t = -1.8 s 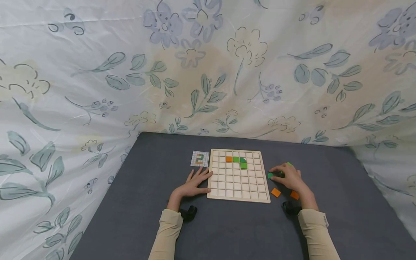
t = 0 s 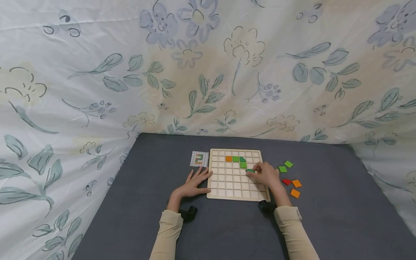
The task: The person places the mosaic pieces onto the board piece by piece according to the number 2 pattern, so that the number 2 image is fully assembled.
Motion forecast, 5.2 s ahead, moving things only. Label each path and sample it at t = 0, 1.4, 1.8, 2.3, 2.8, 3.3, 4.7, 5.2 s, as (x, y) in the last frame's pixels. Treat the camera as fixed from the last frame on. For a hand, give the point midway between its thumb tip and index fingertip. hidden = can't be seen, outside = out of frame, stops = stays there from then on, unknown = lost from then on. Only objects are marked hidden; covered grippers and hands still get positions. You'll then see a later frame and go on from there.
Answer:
right hand: (252, 173) (254, 172) (250, 171) (248, 172) (246, 173) (247, 172) (256, 169) (270, 164)

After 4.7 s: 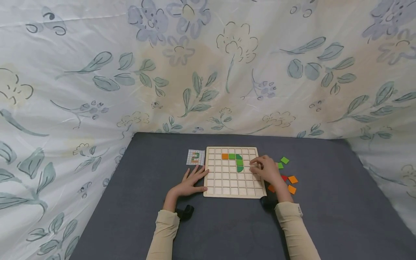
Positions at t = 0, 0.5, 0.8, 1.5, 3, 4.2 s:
light green square tile: (285, 160) (285, 160) (285, 160) (284, 161) (270, 158) (244, 164)
right hand: (252, 166) (266, 161) (280, 160) (290, 163) (276, 159) (249, 164)

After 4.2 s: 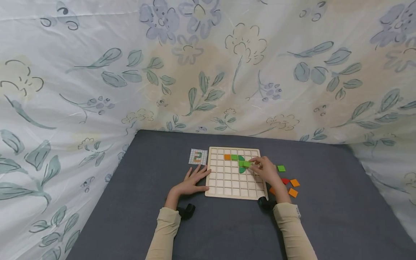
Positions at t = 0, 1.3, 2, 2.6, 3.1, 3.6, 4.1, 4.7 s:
light green square tile: (247, 165) (235, 170) stops
right hand: (252, 165) (239, 170) (246, 169) (260, 171) (275, 175) (285, 180) (288, 183) (282, 179)

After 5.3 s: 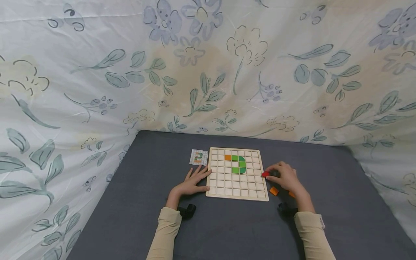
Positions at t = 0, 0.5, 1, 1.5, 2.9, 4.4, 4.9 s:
red quarter-circle tile: (265, 174) (253, 172) (242, 171) (231, 170) stops
right hand: (269, 175) (256, 173) (243, 172) (234, 171) (232, 170) (252, 169) (266, 168)

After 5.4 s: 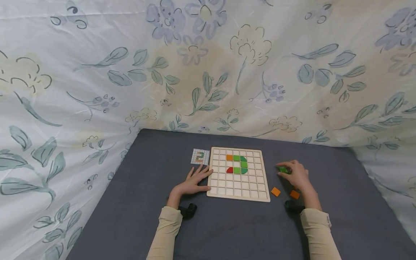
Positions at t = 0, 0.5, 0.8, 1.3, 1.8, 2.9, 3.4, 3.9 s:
light green square tile: (283, 170) (283, 170) (283, 169) (279, 169) (266, 169) (243, 171) (234, 174) (230, 176)
right hand: (280, 170) (288, 170) (289, 171) (284, 171) (271, 171) (247, 174) (237, 176) (233, 178)

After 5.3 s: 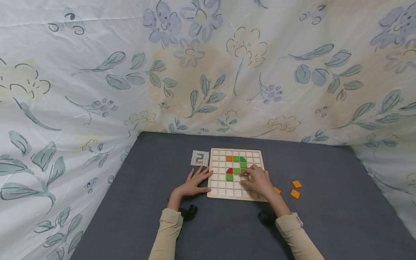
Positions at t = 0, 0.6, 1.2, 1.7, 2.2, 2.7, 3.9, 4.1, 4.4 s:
orange square tile: (278, 190) (278, 190) (278, 190) (278, 190) (276, 191) (275, 188) (248, 182) (243, 183) (237, 182)
right hand: (241, 180) (254, 181) (267, 186) (274, 190) (280, 193) (281, 190) (252, 185) (247, 185) (242, 185)

